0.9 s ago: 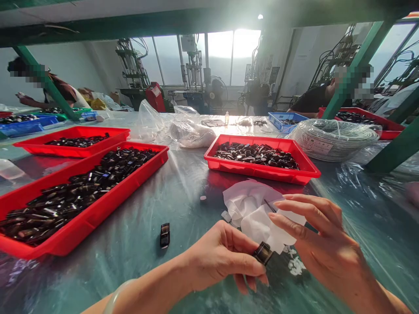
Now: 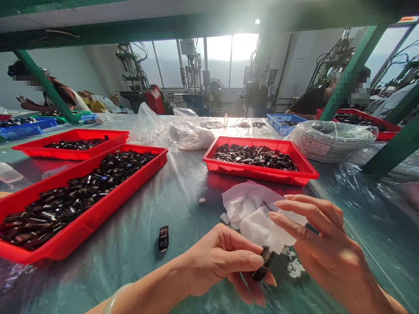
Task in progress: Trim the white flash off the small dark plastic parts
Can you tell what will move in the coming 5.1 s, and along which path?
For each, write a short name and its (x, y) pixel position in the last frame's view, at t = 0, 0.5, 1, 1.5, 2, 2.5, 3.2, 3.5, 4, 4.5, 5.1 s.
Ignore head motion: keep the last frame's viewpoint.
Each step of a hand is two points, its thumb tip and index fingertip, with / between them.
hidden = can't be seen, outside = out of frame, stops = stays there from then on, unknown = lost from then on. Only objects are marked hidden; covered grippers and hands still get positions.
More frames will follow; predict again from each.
small dark plastic part: (263, 263) (262, 258) (262, 257) (262, 257) (264, 259) (263, 259) (258, 248) (252, 238) (213, 199) (224, 212) (232, 216)
small white squeeze bottle: hidden hidden (295, 220) (295, 221) (296, 220) (297, 221) (306, 198) (330, 195) (321, 203) stops
left hand: (267, 260)/(279, 277) (275, 284)/(261, 263) (275, 280)/(259, 263) (275, 283)/(259, 265) (275, 282)/(259, 264) (275, 282)/(261, 266) (273, 269)/(261, 255) (265, 255)/(254, 246) (225, 205)/(219, 201) (236, 222)/(230, 215) (246, 227)/(237, 221)
right hand: (297, 223)/(271, 219) (290, 223)/(271, 217) (292, 226)/(271, 218) (297, 226)/(275, 223) (294, 226)/(274, 217) (292, 226)/(270, 216) (294, 203)/(298, 190) (313, 193)/(321, 194) (292, 198)/(300, 188) (230, 241)/(220, 243) (238, 237)/(231, 243)

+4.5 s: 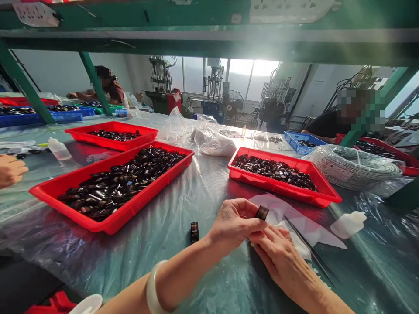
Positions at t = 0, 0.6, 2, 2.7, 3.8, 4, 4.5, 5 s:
small dark plastic part: (262, 214) (266, 219) (276, 241) (275, 233) (284, 248) (283, 247) (280, 245) (279, 246)
left hand: (276, 223)/(266, 218) (282, 230)/(269, 225) (287, 254)/(278, 247) (288, 247)/(277, 241) (298, 263)/(283, 255) (296, 262)/(283, 254) (295, 258)/(280, 250) (292, 260)/(281, 253)
right hand: (257, 243)/(247, 243) (267, 240)/(259, 245) (284, 244)/(279, 235) (289, 240)/(281, 237) (295, 242)/(293, 238) (294, 242)/(291, 236) (288, 247)/(288, 242) (287, 246)/(284, 250)

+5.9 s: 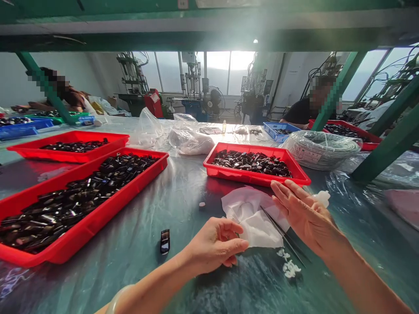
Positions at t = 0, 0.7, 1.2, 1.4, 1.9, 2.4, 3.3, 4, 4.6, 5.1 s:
small dark plastic part: (165, 242) (165, 242) (208, 239) (247, 232) (254, 233) (255, 231) (251, 224) (262, 236) (263, 239) (263, 240)
small white squeeze bottle: (321, 200) (321, 200) (321, 200) (321, 200) (321, 200) (321, 200) (317, 203) (280, 216) (278, 220) (278, 223)
left hand: (253, 242)/(247, 236) (181, 216)/(180, 219) (223, 225)/(215, 218) (259, 219)/(248, 220) (256, 215)/(254, 227) (256, 216)/(253, 243) (261, 226)/(261, 238) (268, 247)/(270, 260) (268, 249)/(267, 267) (268, 249)/(268, 266)
right hand: (291, 193)/(287, 178) (271, 217)/(263, 209) (257, 238)/(251, 226) (246, 256)/(245, 256) (245, 248)/(237, 256) (247, 245)/(238, 257) (310, 190)/(310, 186) (290, 216)/(270, 200) (286, 216)/(267, 207) (286, 216)/(267, 208)

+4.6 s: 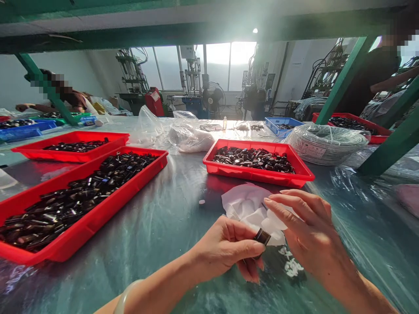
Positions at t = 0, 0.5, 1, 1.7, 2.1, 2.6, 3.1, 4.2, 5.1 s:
small dark plastic part: (263, 237) (262, 239) (262, 240) (261, 242) (262, 248) (261, 245) (261, 247) (262, 252) (254, 236)
small white squeeze bottle: (278, 218) (278, 220) (280, 222) (283, 223) (280, 224) (278, 226) (279, 227) (287, 224) (319, 193)
left hand: (267, 248)/(267, 266) (268, 248)/(267, 265) (267, 246)/(265, 263) (261, 234)/(275, 253) (275, 269)/(267, 251) (274, 265)/(263, 251) (277, 267)/(263, 252) (274, 272)/(264, 255) (271, 251)/(256, 239)
right hand: (286, 213)/(267, 204) (287, 213)/(267, 206) (290, 215)/(268, 210) (290, 214)/(269, 210) (289, 214)/(266, 209) (286, 216)/(265, 208) (288, 220)/(266, 211) (287, 222)/(266, 218) (303, 187)/(310, 187)

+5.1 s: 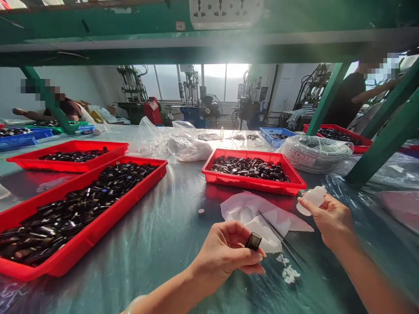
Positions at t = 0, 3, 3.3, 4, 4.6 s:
small dark plastic part: (253, 242) (216, 206) (226, 210) (252, 240) (253, 245)
left hand: (269, 256)/(255, 245) (214, 191)/(223, 201) (236, 215)/(236, 211) (265, 248)/(261, 244) (264, 257)/(262, 251)
right hand: (298, 196)/(304, 195) (199, 214)/(197, 205) unknown

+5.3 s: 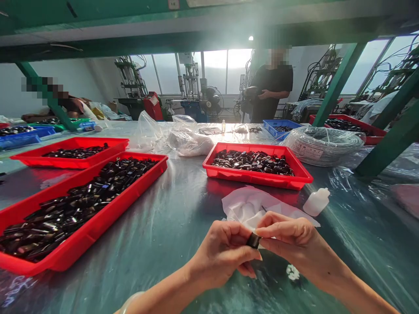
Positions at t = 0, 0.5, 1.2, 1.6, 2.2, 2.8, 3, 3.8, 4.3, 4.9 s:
small dark plastic part: (253, 241) (255, 239) (248, 234) (248, 233) (256, 241) (261, 251) (260, 250) (257, 252) (257, 248) (223, 201)
left hand: (261, 254)/(263, 250) (263, 251)/(263, 246) (247, 220)/(252, 233) (251, 223)/(254, 233) (267, 247)/(262, 245) (273, 258)/(269, 256) (273, 260)/(267, 256) (271, 265)/(267, 259) (268, 255)/(262, 253) (227, 200)/(228, 199)
right hand: (258, 239)/(254, 245) (264, 237)/(256, 244) (290, 249)/(284, 260) (287, 249)/(281, 260) (272, 239)/(274, 249) (268, 247)/(269, 253) (266, 246)/(262, 243) (263, 252)/(262, 247) (261, 243)/(259, 239) (258, 222)/(251, 201)

